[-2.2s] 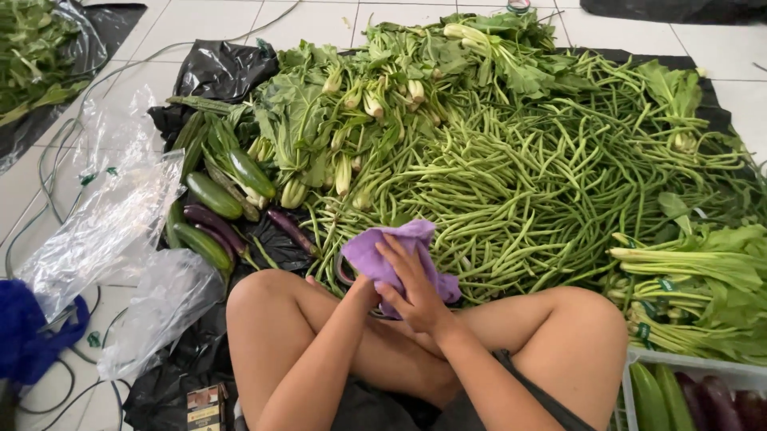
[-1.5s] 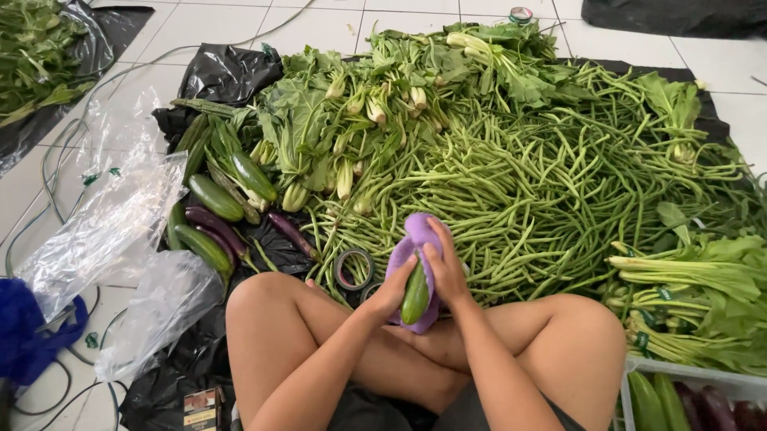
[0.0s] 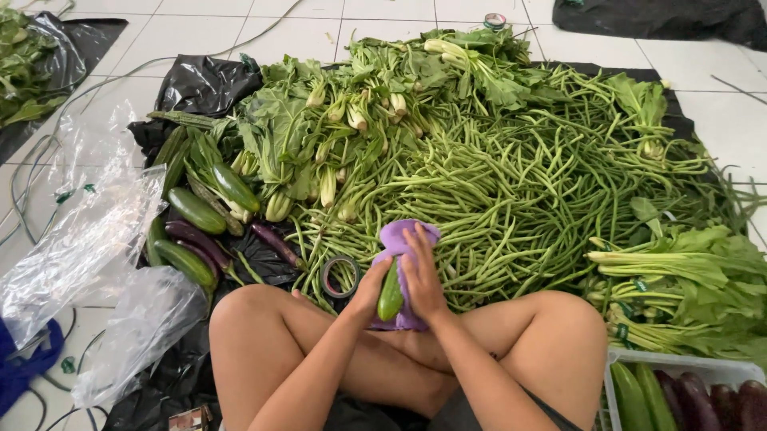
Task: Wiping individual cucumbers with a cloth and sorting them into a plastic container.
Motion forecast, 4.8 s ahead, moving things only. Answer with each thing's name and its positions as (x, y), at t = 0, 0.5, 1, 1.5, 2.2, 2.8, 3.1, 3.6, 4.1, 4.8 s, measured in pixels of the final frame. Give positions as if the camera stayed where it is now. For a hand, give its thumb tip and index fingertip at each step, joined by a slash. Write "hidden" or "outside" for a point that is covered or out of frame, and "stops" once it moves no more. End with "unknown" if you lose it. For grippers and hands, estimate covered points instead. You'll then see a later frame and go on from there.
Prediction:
purple cloth: (404, 257) (404, 252) (405, 287) (406, 283) (397, 270) (400, 264) (407, 262) (386, 287) (391, 272) (387, 269)
green cucumber: (391, 291) (405, 294) (390, 242) (418, 244) (413, 279) (417, 283) (421, 288) (382, 243) (394, 230) (398, 230)
left hand: (389, 255)/(395, 263) (404, 259)/(400, 257) (386, 250)/(380, 246) (410, 275)/(391, 263) (419, 287)/(414, 284) (425, 272)/(426, 291) (425, 274)/(429, 296) (389, 250)/(402, 261) (391, 256)/(407, 265) (392, 260)/(403, 265)
right hand: (404, 254)/(402, 228) (422, 237)/(421, 212) (380, 271)/(383, 260) (418, 242)/(413, 243) (407, 248)/(419, 242) (444, 243)/(425, 243) (452, 233)/(447, 237) (385, 306)/(371, 266) (382, 293)/(379, 254) (385, 288)/(384, 251)

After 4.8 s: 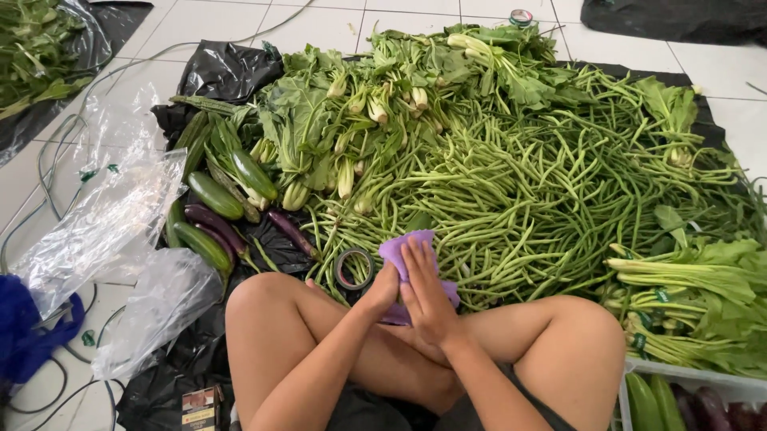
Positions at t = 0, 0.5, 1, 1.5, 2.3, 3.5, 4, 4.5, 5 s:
purple cloth: (405, 266) (423, 259) (434, 286) (417, 264) (425, 276) (415, 289) (428, 284) (431, 277) (438, 281)
green cucumber: (418, 227) (432, 250) (446, 273) (392, 231) (413, 309) hidden (419, 302) (430, 278) (426, 294)
left hand: (410, 257)/(420, 263) (405, 250)/(413, 249) (441, 291)/(426, 268) (377, 237)/(388, 246) (416, 268)/(424, 282) (419, 248)/(430, 266) (434, 275)/(435, 287) (437, 280)/(429, 284) (427, 275)/(432, 298)
right hand: (402, 284)/(403, 247) (406, 282)/(408, 247) (486, 240)/(464, 241) (402, 296)/(391, 255) (436, 249)/(422, 227) (416, 268)/(412, 238) (447, 239)/(441, 250) (460, 239)/(453, 250) (479, 237)/(466, 252)

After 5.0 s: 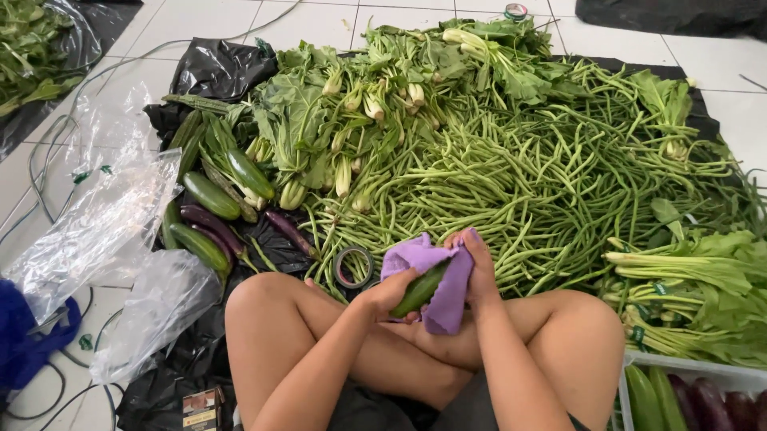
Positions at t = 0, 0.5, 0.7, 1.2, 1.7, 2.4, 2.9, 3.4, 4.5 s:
purple cloth: (434, 275) (431, 281) (420, 285) (425, 268) (414, 284) (405, 273) (423, 275) (411, 271) (425, 253)
green cucumber: (422, 289) (422, 286) (410, 275) (417, 285) (395, 234) (404, 269) (410, 294) (406, 312) (413, 288)
left hand: (422, 270)/(428, 292) (421, 267)/(426, 287) (406, 255)/(414, 267) (428, 270)/(432, 273) (382, 232)/(376, 239) (394, 254)/(419, 264) (417, 264)/(422, 245) (441, 248)/(428, 270) (392, 254)/(426, 264)
right hand: (473, 230)/(460, 245) (467, 230)/(452, 244) (424, 250)/(439, 217) (439, 240)/(428, 224) (440, 240)/(433, 230) (390, 290)/(374, 253) (434, 245)/(450, 219) (421, 254)/(417, 245) (432, 249)/(415, 230)

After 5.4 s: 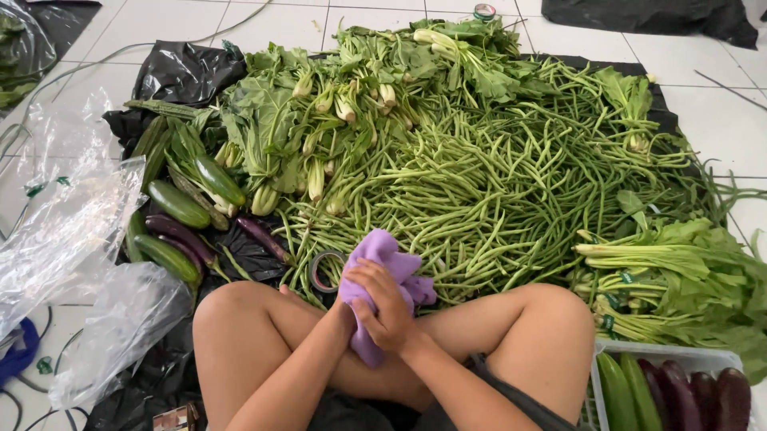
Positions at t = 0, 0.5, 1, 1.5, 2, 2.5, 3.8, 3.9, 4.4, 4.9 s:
purple cloth: (383, 275) (384, 275) (382, 286) (386, 295) (413, 293) (393, 312) (379, 298) (381, 301) (401, 303) (393, 311)
green cucumber: (379, 303) (369, 311) (378, 301) (386, 292) (394, 284) (390, 255) (631, 338) (646, 373) (634, 400) (634, 400)
left hand: (345, 243)/(376, 251) (352, 246)/(377, 251) (325, 279)/(347, 279) (382, 257)/(398, 254) (384, 245)/(400, 261) (376, 244)/(371, 232) (373, 311)/(364, 296) (375, 314)/(368, 299) (400, 293)/(392, 284) (360, 252)/(371, 256)
right hand: (352, 302)/(343, 276) (372, 289)/(364, 254) (384, 268)/(388, 228) (386, 261)/(375, 252) (413, 241)/(406, 238) (397, 249)/(386, 247) (622, 363)/(650, 334) (641, 403)/(666, 373) (642, 371)/(646, 360) (378, 326)/(382, 284)

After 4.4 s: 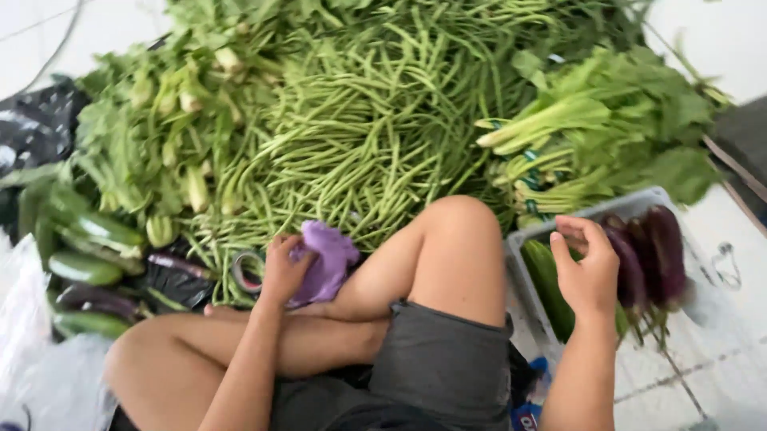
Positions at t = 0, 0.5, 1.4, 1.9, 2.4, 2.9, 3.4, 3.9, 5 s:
purple cloth: (321, 261) (305, 276) (327, 262) (319, 255) (305, 248) (309, 233) (298, 227) (305, 226) (302, 216)
green cucumber: (105, 230) (105, 230) (105, 230) (109, 225) (103, 225) (133, 244) (91, 215) (242, 212) (228, 231)
left hand: (315, 253)/(305, 246) (240, 237)/(254, 236) (99, 227)/(96, 230) (130, 219)/(102, 217) (141, 232)/(99, 225) (141, 244)/(141, 250) (112, 232)/(108, 212) (249, 248)/(250, 206) (236, 224)/(236, 229)
right hand: (554, 237)/(557, 224) (292, 299)/(285, 255) (308, 289)/(306, 265) (328, 217)/(320, 217) (317, 216)/(311, 202) (327, 181)/(323, 180) (341, 162)/(305, 175) (310, 202)/(314, 185) (342, 163)/(319, 160)

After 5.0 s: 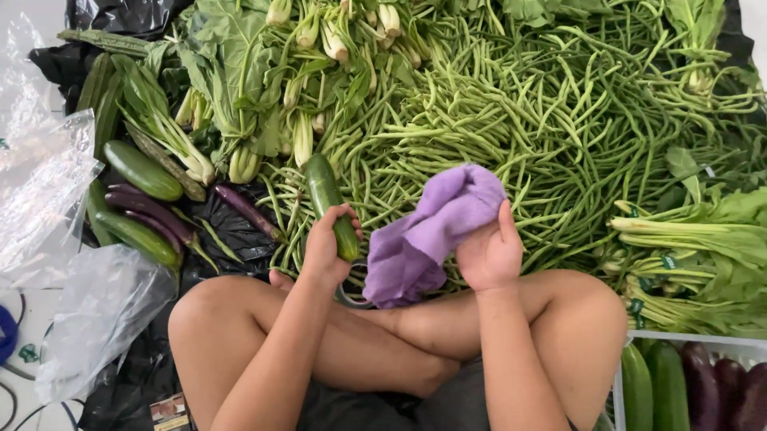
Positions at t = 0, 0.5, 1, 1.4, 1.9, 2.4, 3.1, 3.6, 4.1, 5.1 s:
purple cloth: (431, 230) (393, 227) (416, 198) (425, 232) (435, 229) (430, 224) (426, 240) (394, 248) (406, 235) (407, 227)
green cucumber: (331, 206) (381, 212) (388, 248) (399, 266) (398, 264) (414, 240) (405, 270) (372, 283) (401, 284) (388, 276)
left hand: (346, 204)/(341, 208) (357, 185)/(376, 195) (371, 208)/(406, 226) (418, 221)/(416, 218) (414, 252)/(417, 244) (413, 266)/(406, 228) (428, 265)/(422, 265) (372, 213)/(367, 216) (414, 272)/(414, 254) (385, 221)/(391, 202)
right hand: (507, 197)/(479, 181) (389, 251)/(372, 224) (403, 219)/(398, 184) (418, 198)/(413, 192) (448, 195)/(430, 200) (451, 178)/(448, 186) (451, 197)/(450, 196) (368, 257)/(381, 214) (447, 211)/(436, 213) (395, 252)/(401, 205)

